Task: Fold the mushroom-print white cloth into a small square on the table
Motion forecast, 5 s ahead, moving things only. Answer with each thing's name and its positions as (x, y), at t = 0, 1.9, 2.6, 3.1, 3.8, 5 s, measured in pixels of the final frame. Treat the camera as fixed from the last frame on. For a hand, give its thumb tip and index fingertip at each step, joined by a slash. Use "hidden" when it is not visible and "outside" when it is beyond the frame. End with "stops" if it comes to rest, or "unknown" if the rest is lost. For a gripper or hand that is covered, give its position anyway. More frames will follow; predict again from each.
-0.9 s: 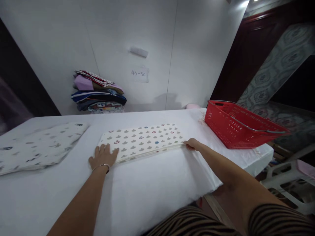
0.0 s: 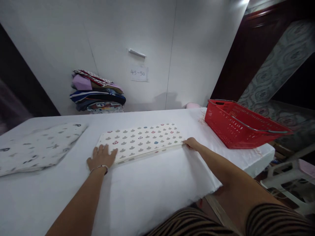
mushroom-print white cloth: (143, 140) (148, 139) (150, 133) stops
left hand: (116, 149)/(107, 145) (121, 152)/(114, 146) (119, 149)/(111, 146) (122, 140)/(116, 136) (119, 141)/(114, 136) (120, 140)/(118, 138)
right hand: (182, 141)/(186, 144) (181, 142)/(180, 137) (140, 135)/(140, 128) (142, 137)/(145, 132) (160, 130)/(162, 125) (173, 135)/(172, 130)

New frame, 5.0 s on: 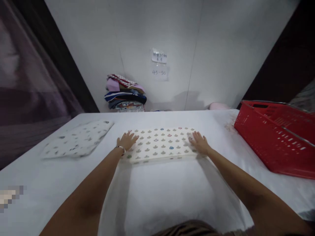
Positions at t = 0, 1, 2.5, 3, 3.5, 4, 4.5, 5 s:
mushroom-print white cloth: (161, 143) (157, 152) stops
left hand: (138, 139)/(137, 137) (149, 160)/(153, 159) (153, 159)/(155, 160) (154, 159)/(155, 159) (154, 159)/(156, 159) stops
right hand: (190, 141)/(190, 135) (175, 159)/(170, 158) (172, 157)/(168, 157) (171, 156)/(168, 155) (171, 158)/(168, 158) (170, 159)/(166, 158) stops

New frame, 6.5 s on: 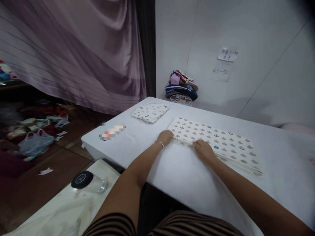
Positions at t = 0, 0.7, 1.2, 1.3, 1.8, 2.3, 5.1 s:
left hand: (171, 137)/(173, 137) (173, 137)/(173, 139) (171, 137)/(173, 140) (171, 139)/(174, 140) (171, 137)/(174, 140) (170, 137)/(174, 139) (185, 144)/(190, 140)
right hand: (196, 146)/(193, 144) (183, 140)/(183, 143) (182, 142)/(182, 145) (182, 142)/(182, 144) (183, 142)/(181, 142) (182, 141)/(180, 141) (254, 167)/(257, 171)

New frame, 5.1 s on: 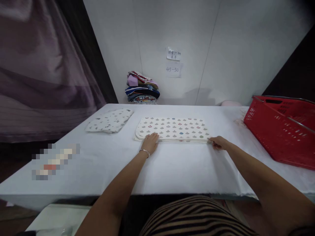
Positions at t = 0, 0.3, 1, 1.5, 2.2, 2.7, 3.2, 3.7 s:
left hand: (156, 142)/(159, 136) (158, 143)/(161, 137) (161, 138)/(157, 133) (159, 138)/(156, 134) (150, 130)/(144, 127) (151, 128)/(145, 125) (154, 123)/(148, 120) (153, 122)/(150, 119)
right hand: (208, 139)/(210, 142) (208, 138)/(208, 137) (189, 143)/(185, 136) (182, 132)/(181, 127) (190, 130)/(191, 125) (184, 126)/(185, 122) (171, 126)/(172, 121) (186, 122)/(188, 118)

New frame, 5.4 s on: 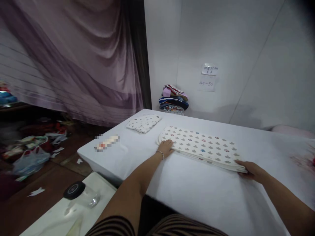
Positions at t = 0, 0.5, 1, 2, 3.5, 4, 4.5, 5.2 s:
mushroom-print white cloth: (199, 146) (201, 147) (205, 150) (200, 148) stops
left hand: (173, 150)/(175, 142) (170, 148)/(175, 142) (173, 160)/(181, 155) (171, 148)/(172, 145) (168, 149)/(168, 145) (168, 148)/(168, 144) (167, 146)/(165, 142) (168, 146)/(166, 141)
right hand: (235, 154)/(230, 161) (234, 159)/(232, 151) (254, 166)/(254, 162) (201, 166)/(198, 156) (192, 141)/(194, 137) (195, 141)/(197, 137) (254, 163)/(258, 165) (258, 169)/(264, 175)

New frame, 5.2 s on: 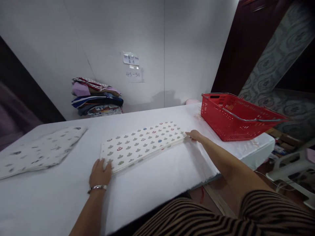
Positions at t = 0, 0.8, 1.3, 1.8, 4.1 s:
mushroom-print white cloth: (146, 143) hidden hidden (146, 142) (125, 150)
left hand: (110, 161)/(105, 157) (111, 160)/(109, 159) (110, 160)/(106, 159) (140, 149)/(137, 144) (101, 147)/(114, 142)

